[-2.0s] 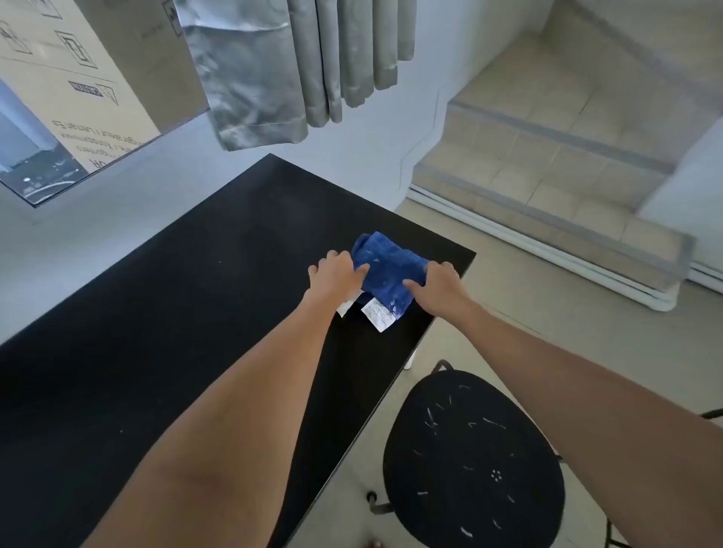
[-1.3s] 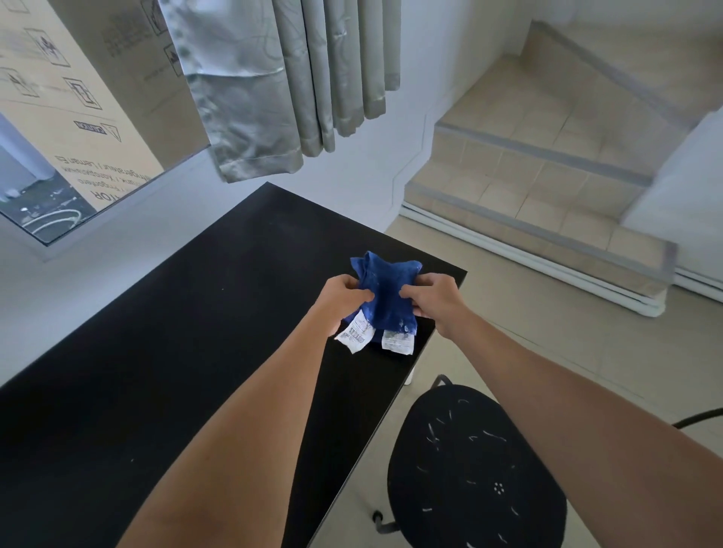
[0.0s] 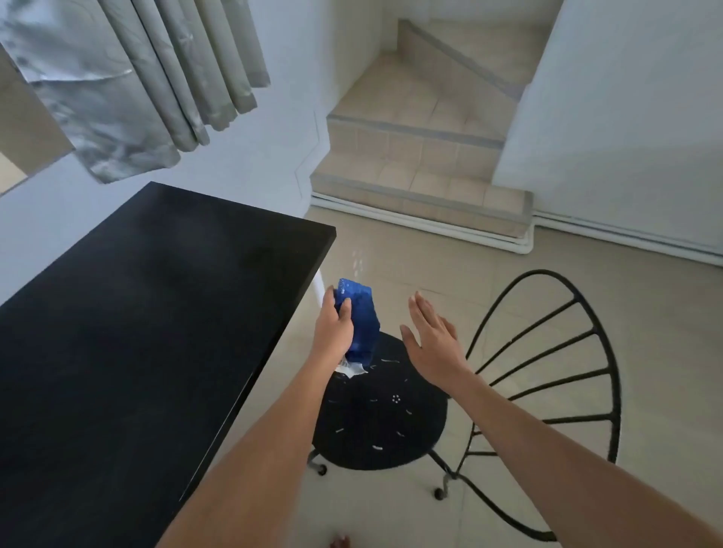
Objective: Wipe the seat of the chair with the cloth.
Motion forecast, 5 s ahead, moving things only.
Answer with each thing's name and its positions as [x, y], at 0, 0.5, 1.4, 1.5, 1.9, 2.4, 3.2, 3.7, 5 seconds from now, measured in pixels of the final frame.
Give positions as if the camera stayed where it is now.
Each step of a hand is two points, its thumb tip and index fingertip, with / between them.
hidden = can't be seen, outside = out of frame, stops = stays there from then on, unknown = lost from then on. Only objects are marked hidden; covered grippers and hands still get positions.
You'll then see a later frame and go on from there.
blue cloth with white tags: [357, 322] [353, 374] [349, 383] [346, 376] [350, 347] [352, 355] [345, 349] [382, 367] [396, 352]
left hand: [347, 297]/[339, 286] [348, 356]/[349, 345] [361, 398]/[350, 378] [356, 390]/[347, 371] [362, 358]/[351, 338] [358, 367]/[352, 347] [351, 361]/[346, 343] [384, 384]/[386, 362] [402, 366]/[400, 345]
right hand: [405, 325]/[413, 295] [421, 365]/[428, 344] [428, 393]/[432, 370] [428, 392]/[432, 371] [426, 391]/[432, 372] [426, 391]/[433, 371] [428, 389]/[432, 372] [429, 390]/[433, 371] [443, 407]/[442, 374]

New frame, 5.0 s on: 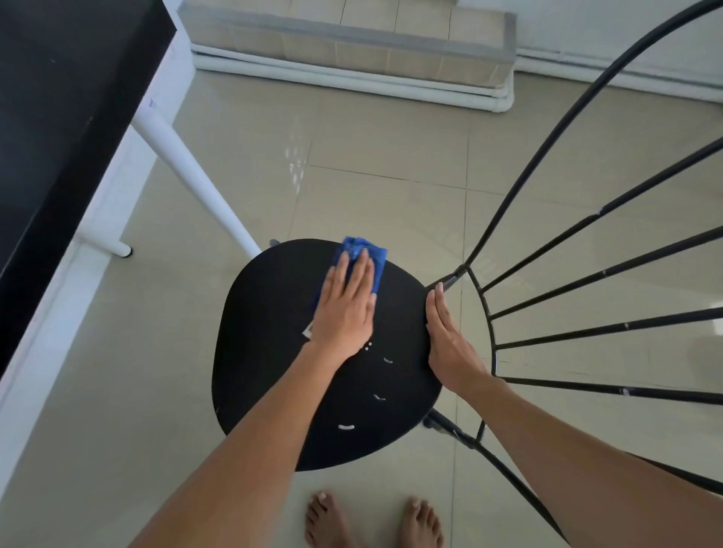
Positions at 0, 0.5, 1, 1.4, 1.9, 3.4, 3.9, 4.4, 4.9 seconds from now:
blue cloth with white tags: [356, 270] [338, 329] [375, 328] [369, 343] [373, 332] [342, 332] [382, 373] [298, 425] [323, 368]
left hand: [368, 291]/[361, 257] [333, 359]/[335, 322] [395, 351]/[379, 316] [304, 310]/[295, 279] [277, 314]/[270, 278] [266, 310]/[273, 278] stops
right hand: [440, 340]/[433, 291] [440, 338]/[432, 287] [437, 337]/[433, 290] [377, 336]/[384, 302] [349, 337]/[378, 306] [321, 344]/[338, 310] [368, 397]/[376, 358] [309, 477]/[287, 425] [310, 406]/[308, 357]

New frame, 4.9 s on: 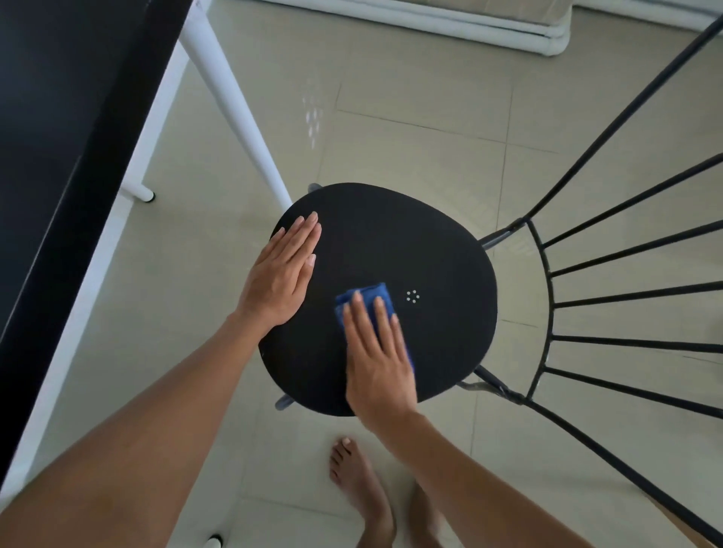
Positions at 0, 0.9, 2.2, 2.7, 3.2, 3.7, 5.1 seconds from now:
blue cloth with white tags: [369, 319] [407, 326] [451, 275] [459, 327] [489, 382] [489, 382] [485, 376]
left hand: [308, 256]/[315, 224] [308, 254]/[316, 223] [309, 259]/[310, 227] [342, 330]/[333, 295] [341, 329]/[332, 293] [356, 328]/[341, 292] [405, 337]/[394, 296]
right hand: [355, 355]/[354, 306] [395, 362]/[398, 322] [428, 296]/[446, 259] [448, 375]/[452, 322] [464, 449]/[481, 390] [458, 441]/[481, 384] [455, 425]/[485, 370]

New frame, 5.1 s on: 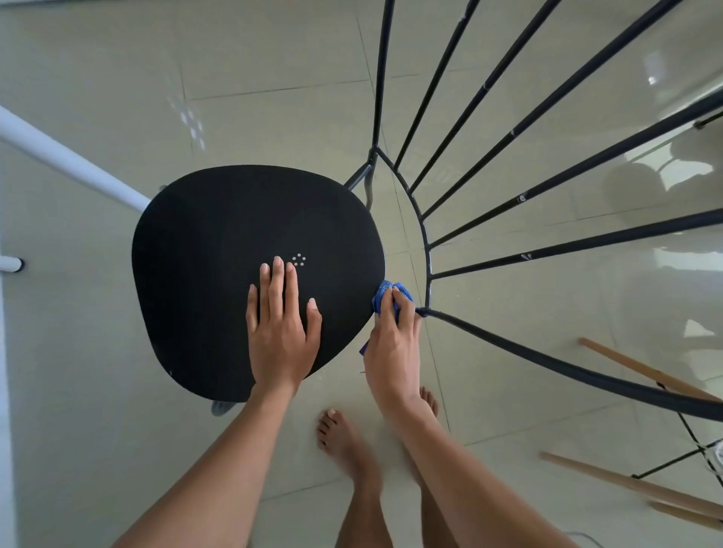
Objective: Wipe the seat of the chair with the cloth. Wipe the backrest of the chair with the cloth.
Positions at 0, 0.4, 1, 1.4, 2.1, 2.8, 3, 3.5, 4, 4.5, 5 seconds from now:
blue cloth with white tags: [392, 305] [388, 287] [364, 198] [362, 137] [361, 189] [401, 210] [413, 183] [418, 236] [418, 214] [431, 244] [433, 231]
right hand: [381, 358]/[389, 300] [378, 332]/[381, 284] [352, 232]/[359, 184] [351, 157]/[370, 129] [352, 223]/[365, 173] [374, 215]/[388, 162] [380, 198]/[379, 158] [399, 252]/[399, 200] [396, 224]/[398, 175] [407, 255]/[407, 222] [404, 244]/[407, 217]

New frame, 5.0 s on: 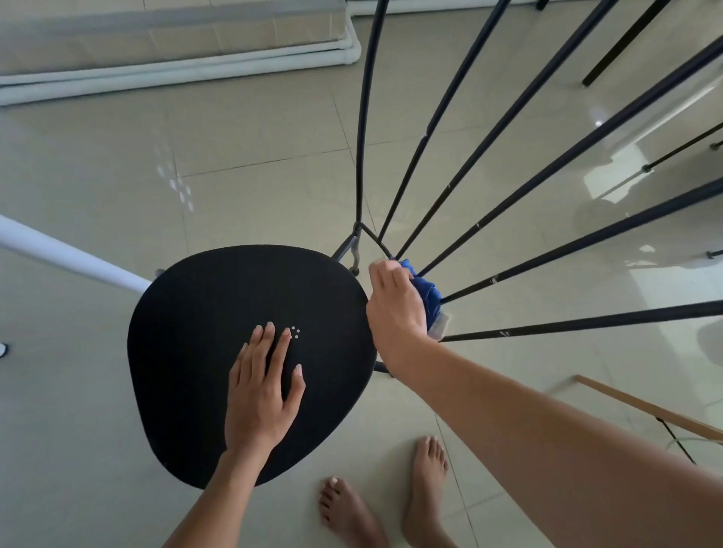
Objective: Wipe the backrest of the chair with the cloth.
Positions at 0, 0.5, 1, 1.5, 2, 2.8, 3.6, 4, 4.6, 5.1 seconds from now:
blue cloth with white tags: [418, 297] [419, 325] [432, 351] [435, 363] [457, 382] hidden [500, 135] [432, 210] [438, 184] [450, 198]
left hand: [295, 367]/[280, 334] [294, 367]/[281, 333] [293, 368]/[280, 335] [295, 366]/[280, 336] [340, 130]/[321, 77] outside outside outside outside outside
right hand: [392, 312]/[393, 285] [387, 339]/[386, 312] [416, 380]/[406, 344] [405, 389]/[409, 359] [417, 399]/[418, 363] unknown

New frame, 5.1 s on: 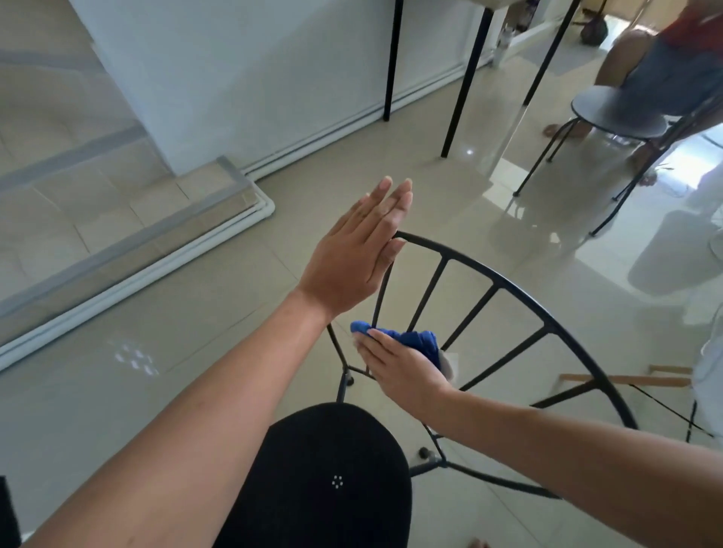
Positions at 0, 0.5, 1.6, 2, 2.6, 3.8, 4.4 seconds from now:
blue cloth with white tags: [404, 345] [425, 346] [443, 329] [465, 325] [470, 325] [460, 347] [473, 366]
left hand: [399, 234]/[404, 192] [398, 233]/[401, 197] [397, 232]/[397, 200] [395, 234]/[396, 202] [395, 234]/[394, 207] [392, 234]/[389, 211] [393, 235]/[389, 214]
right hand: [398, 368]/[368, 341] [420, 366]/[400, 340] [441, 365]/[407, 341] [452, 375]/[430, 341] [455, 371]/[441, 356] [483, 414]/[457, 380] [485, 420]/[451, 375]

